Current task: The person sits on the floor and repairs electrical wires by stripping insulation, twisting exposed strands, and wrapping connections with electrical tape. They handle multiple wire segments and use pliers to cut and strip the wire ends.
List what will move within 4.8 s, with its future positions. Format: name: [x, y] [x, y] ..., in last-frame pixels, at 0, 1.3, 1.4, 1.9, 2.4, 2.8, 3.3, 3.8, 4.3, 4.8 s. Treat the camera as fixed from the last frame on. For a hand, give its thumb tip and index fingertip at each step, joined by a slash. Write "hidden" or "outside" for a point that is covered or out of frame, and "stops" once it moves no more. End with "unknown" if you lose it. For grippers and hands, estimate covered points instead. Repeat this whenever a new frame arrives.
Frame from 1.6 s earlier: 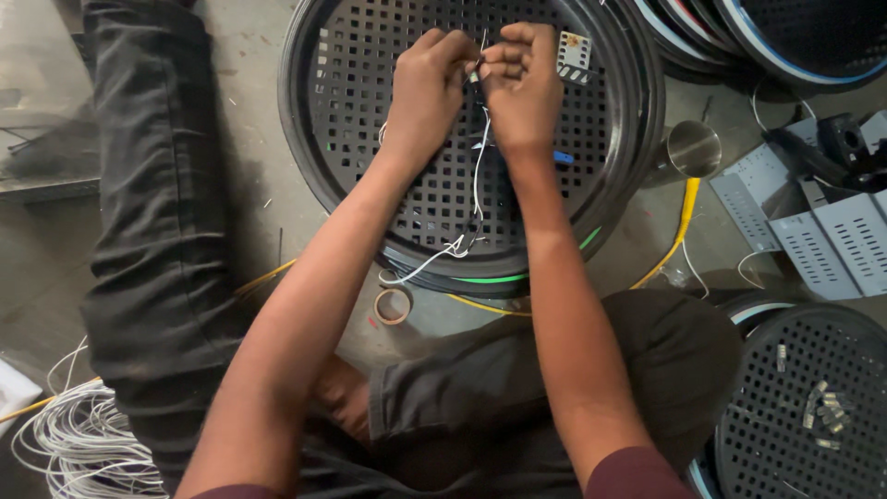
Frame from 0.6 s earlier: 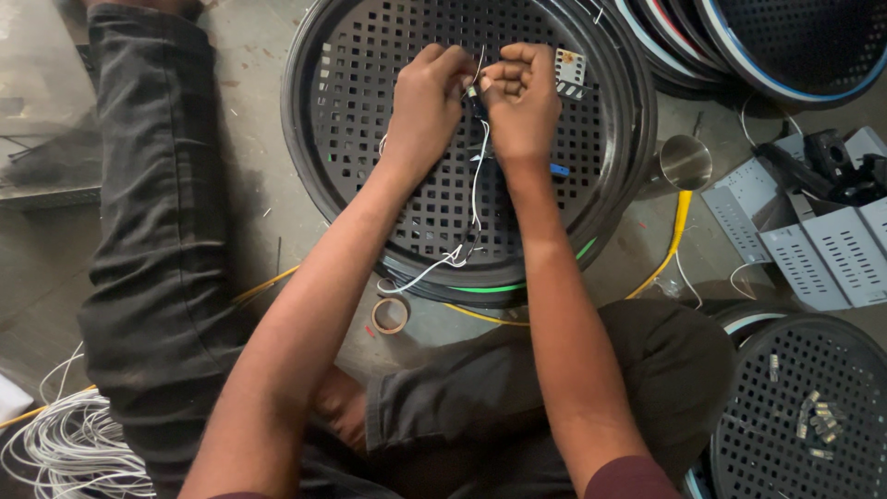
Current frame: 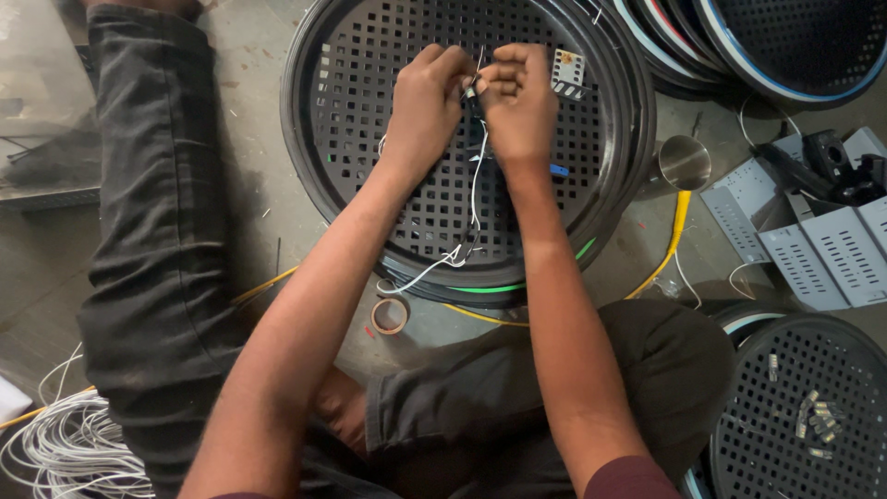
left hand: [459, 79]/[467, 70] [464, 82]/[472, 74] [462, 84]/[472, 74] [477, 87]/[479, 79] [372, 114]/[360, 78] [480, 103]/[449, 95] [476, 99]/[459, 95] [478, 101]/[467, 98] [471, 96]/[459, 91] [471, 97]/[457, 93]
right hand: [483, 82]/[499, 55] [483, 82]/[500, 58] [480, 80]/[503, 57] [502, 81]/[515, 59] [507, 72]/[523, 50] [500, 73]/[524, 58] [500, 69]/[521, 53] [515, 75]/[512, 60] [487, 38]/[499, 59] [484, 45]/[489, 53]

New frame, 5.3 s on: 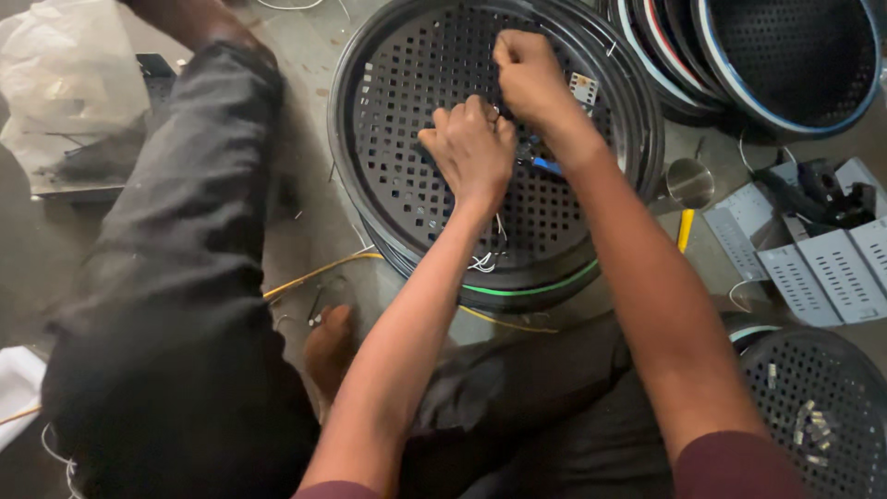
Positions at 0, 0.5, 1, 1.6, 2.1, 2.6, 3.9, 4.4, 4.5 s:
translucent plastic bag: [75, 94] [75, 94] [75, 94] [75, 94] [75, 94] hidden [106, 139] [85, 119] [150, 116]
right hand: [511, 68]/[515, 71] [517, 60]/[522, 69] [503, 94]/[515, 100] [506, 82]/[517, 84] [598, 152]/[602, 159] [629, 148]/[626, 157] [560, 161]/[564, 166] [550, 164]/[554, 170] [543, 170]/[548, 176]

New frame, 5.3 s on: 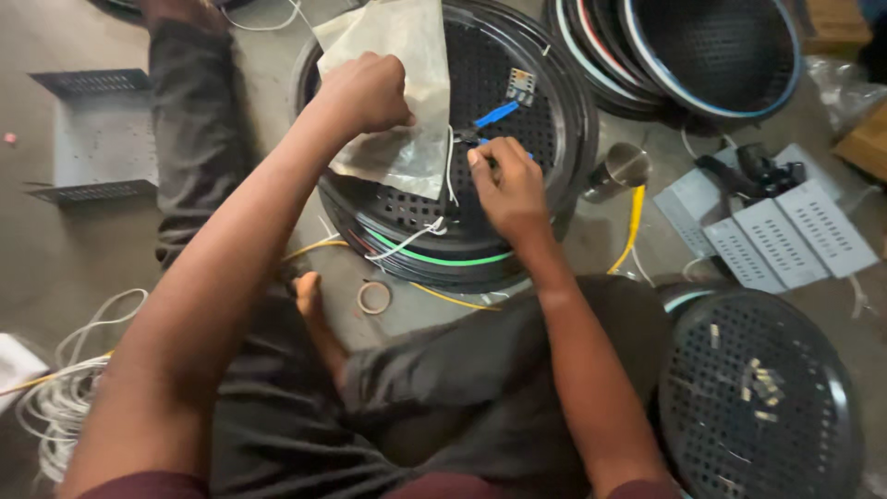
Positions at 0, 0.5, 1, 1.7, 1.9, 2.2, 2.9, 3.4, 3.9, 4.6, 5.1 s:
black perforated round tray: [441, 122] [441, 122] [441, 122] [441, 122] [441, 122] [441, 122] [441, 122] [441, 122] [441, 122] [423, 146] [446, 165]
translucent plastic bag: [395, 97] [407, 111] [404, 102] [390, 86] [387, 81] [379, 72] [402, 71] [426, 82] stops
left hand: [403, 122]/[383, 109] [407, 120]/[387, 107] [408, 94]/[389, 90] [357, 47]/[363, 51] [343, 50]/[346, 50] [340, 47]/[339, 45] [391, 65]/[402, 54] [427, 154]/[425, 133] [438, 200]/[407, 178] [299, 170]/[275, 141] [325, 122]/[316, 93]
right hand: [472, 155]/[480, 159] [456, 155]/[462, 156] [451, 160]/[458, 159] [450, 162]/[458, 162] [450, 163]/[458, 163] [451, 166]/[457, 166] [463, 153]/[467, 154] [490, 146]/[491, 147] [584, 143]/[586, 137] [561, 189]/[561, 193] [528, 168]/[526, 167]

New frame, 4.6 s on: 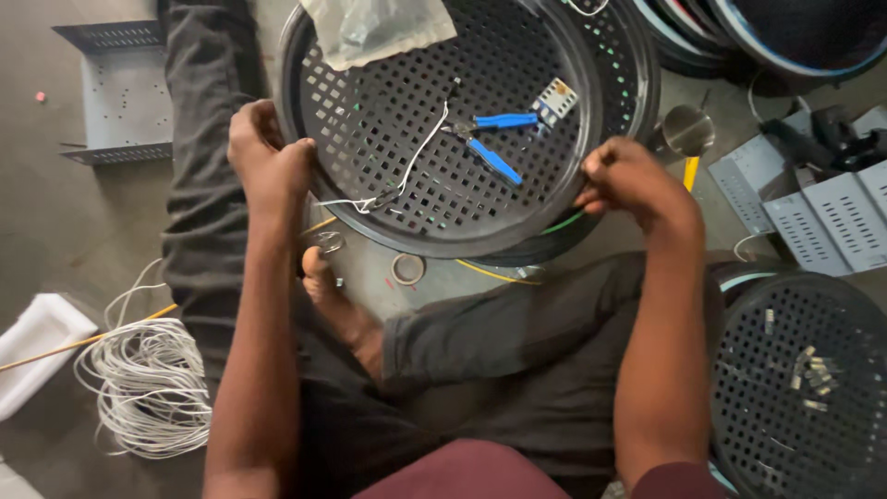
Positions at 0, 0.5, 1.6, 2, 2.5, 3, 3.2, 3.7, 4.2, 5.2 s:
black perforated round tray: [438, 108] [463, 130] [461, 117] stops
short white wire: [406, 177] [406, 177] [367, 146] [360, 145] [365, 140] [371, 141] [369, 142] [368, 149] [364, 149] [356, 157]
left hand: [303, 141]/[274, 107] [328, 83]/[317, 49] [348, 138]/[308, 124] [357, 155]/[332, 132] [353, 145]/[330, 121] [349, 159]/[350, 142] [350, 150]/[341, 137] [349, 152]/[333, 135] [345, 154]/[341, 139] [345, 158]/[330, 148]
right hand: [591, 158]/[590, 163] [560, 143]/[557, 142] [375, 160]/[370, 138] [367, 147]/[358, 135] [369, 142]/[355, 130] [370, 145]/[357, 133] [368, 149]/[353, 133] [369, 148]/[363, 140] [362, 148]/[352, 135] [367, 151]/[333, 137]

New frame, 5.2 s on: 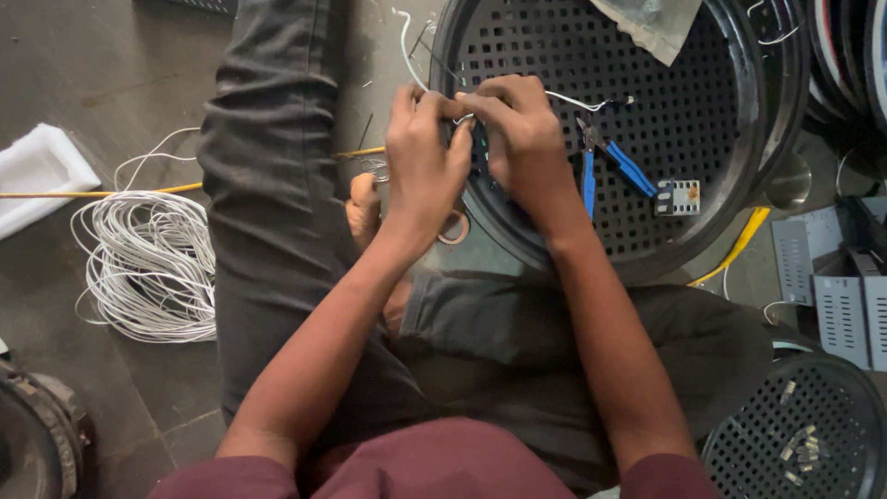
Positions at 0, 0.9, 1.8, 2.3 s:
right hand: [491, 122]/[465, 96] [495, 125]/[466, 100] [520, 137]/[503, 125] [500, 121]/[490, 112]

